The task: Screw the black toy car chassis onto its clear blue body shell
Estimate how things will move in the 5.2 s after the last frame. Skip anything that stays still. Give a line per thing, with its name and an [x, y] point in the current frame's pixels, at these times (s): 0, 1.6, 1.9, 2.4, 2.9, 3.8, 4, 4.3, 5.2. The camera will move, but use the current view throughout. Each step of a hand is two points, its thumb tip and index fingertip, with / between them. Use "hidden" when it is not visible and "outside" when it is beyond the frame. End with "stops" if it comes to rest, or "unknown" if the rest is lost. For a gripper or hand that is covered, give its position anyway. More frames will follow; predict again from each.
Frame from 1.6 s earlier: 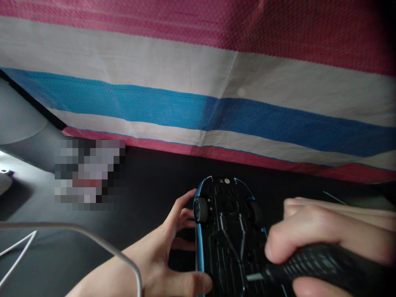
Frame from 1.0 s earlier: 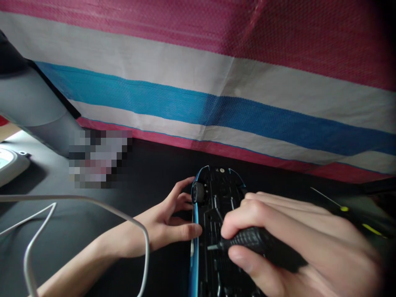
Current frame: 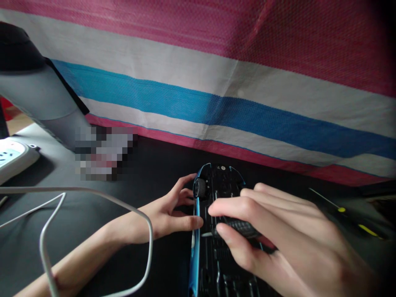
black-handled screwdriver with red end: [231, 228] hidden hidden [259, 256] [380, 258] [268, 244] stops
left hand: [204, 222]/[203, 176] [198, 214]/[210, 194] [194, 216]/[198, 188] [201, 223]/[202, 179] [201, 221]/[201, 177] [188, 180]/[195, 172] [186, 181]/[195, 175] [188, 187]/[197, 187] [191, 190]/[197, 189]
right hand: [226, 222]/[216, 219] [225, 243]/[218, 224] [221, 250]/[217, 227] [225, 242]/[215, 230] [352, 182]/[318, 211] [259, 189]/[251, 187] [258, 191]/[248, 189] [254, 194]/[244, 191] [253, 195]/[243, 194]

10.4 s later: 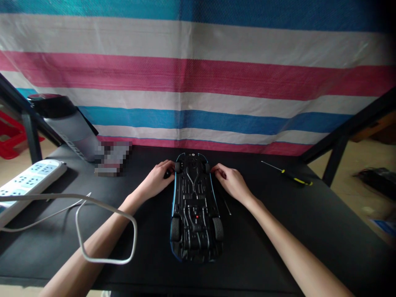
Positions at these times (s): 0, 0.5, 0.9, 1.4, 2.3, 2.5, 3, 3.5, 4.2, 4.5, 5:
black-handled screwdriver with red end: [222, 196] [222, 196] [222, 196] [226, 197] [225, 173] [225, 174] [225, 175] [224, 174] [227, 178] [228, 177] [230, 174]
left hand: [174, 175]/[178, 173] [173, 175]/[178, 173] [174, 175]/[177, 173] [170, 163]/[176, 157] [187, 181]/[180, 153] unknown
right hand: [216, 173]/[212, 174] [217, 174]/[212, 175] [216, 174]/[211, 174] [215, 191]/[210, 184] [224, 178]/[228, 164] [222, 179]/[226, 165] [222, 181]/[228, 173] [223, 178]/[220, 164] [221, 178]/[218, 171] [222, 178]/[220, 168] [231, 174]/[224, 159]

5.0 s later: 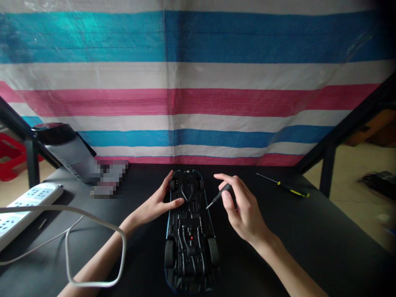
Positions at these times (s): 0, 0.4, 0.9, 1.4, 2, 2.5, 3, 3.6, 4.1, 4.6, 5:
right hand: [223, 192]/[215, 177] [218, 194]/[212, 182] [219, 191]/[215, 181] [218, 196]/[212, 186] [218, 195]/[212, 187] [217, 195]/[212, 184] [221, 189]/[215, 180] [217, 193]/[215, 182] [215, 196]/[211, 187] [218, 195]/[213, 188] [218, 192]/[216, 189]

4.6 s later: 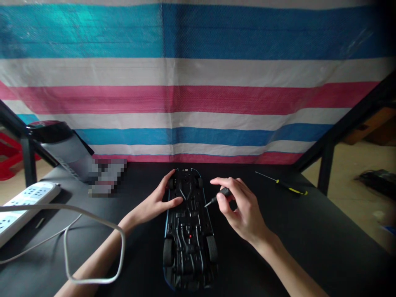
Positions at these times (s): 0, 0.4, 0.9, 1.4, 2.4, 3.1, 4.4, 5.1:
left hand: [181, 198]/[175, 170] [182, 199]/[179, 169] [207, 218]/[210, 209] [204, 218]/[209, 209] stops

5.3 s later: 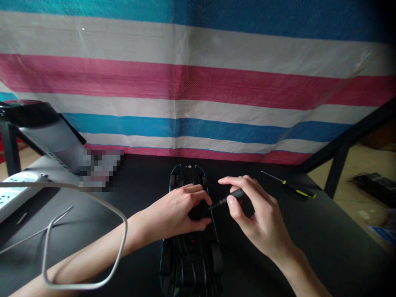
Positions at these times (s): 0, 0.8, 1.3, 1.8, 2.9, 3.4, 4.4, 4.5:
black-handled screwdriver with red end: [231, 196] [231, 195] [227, 193] [230, 192] [214, 191] [216, 187] [219, 186] [219, 186]
left hand: [209, 222]/[215, 209] [209, 221]/[214, 208] [209, 221]/[215, 209] [209, 222]/[215, 210] [206, 209]/[206, 208] [208, 206]/[202, 208] [206, 206]/[203, 202] [203, 205]/[202, 204]
right hand: [226, 196]/[220, 185] [228, 198]/[223, 182] [226, 198]/[223, 192] [225, 192]/[223, 182] [214, 188]/[208, 177] [215, 186]/[209, 178] [219, 182]/[213, 173] [218, 182]/[213, 172]

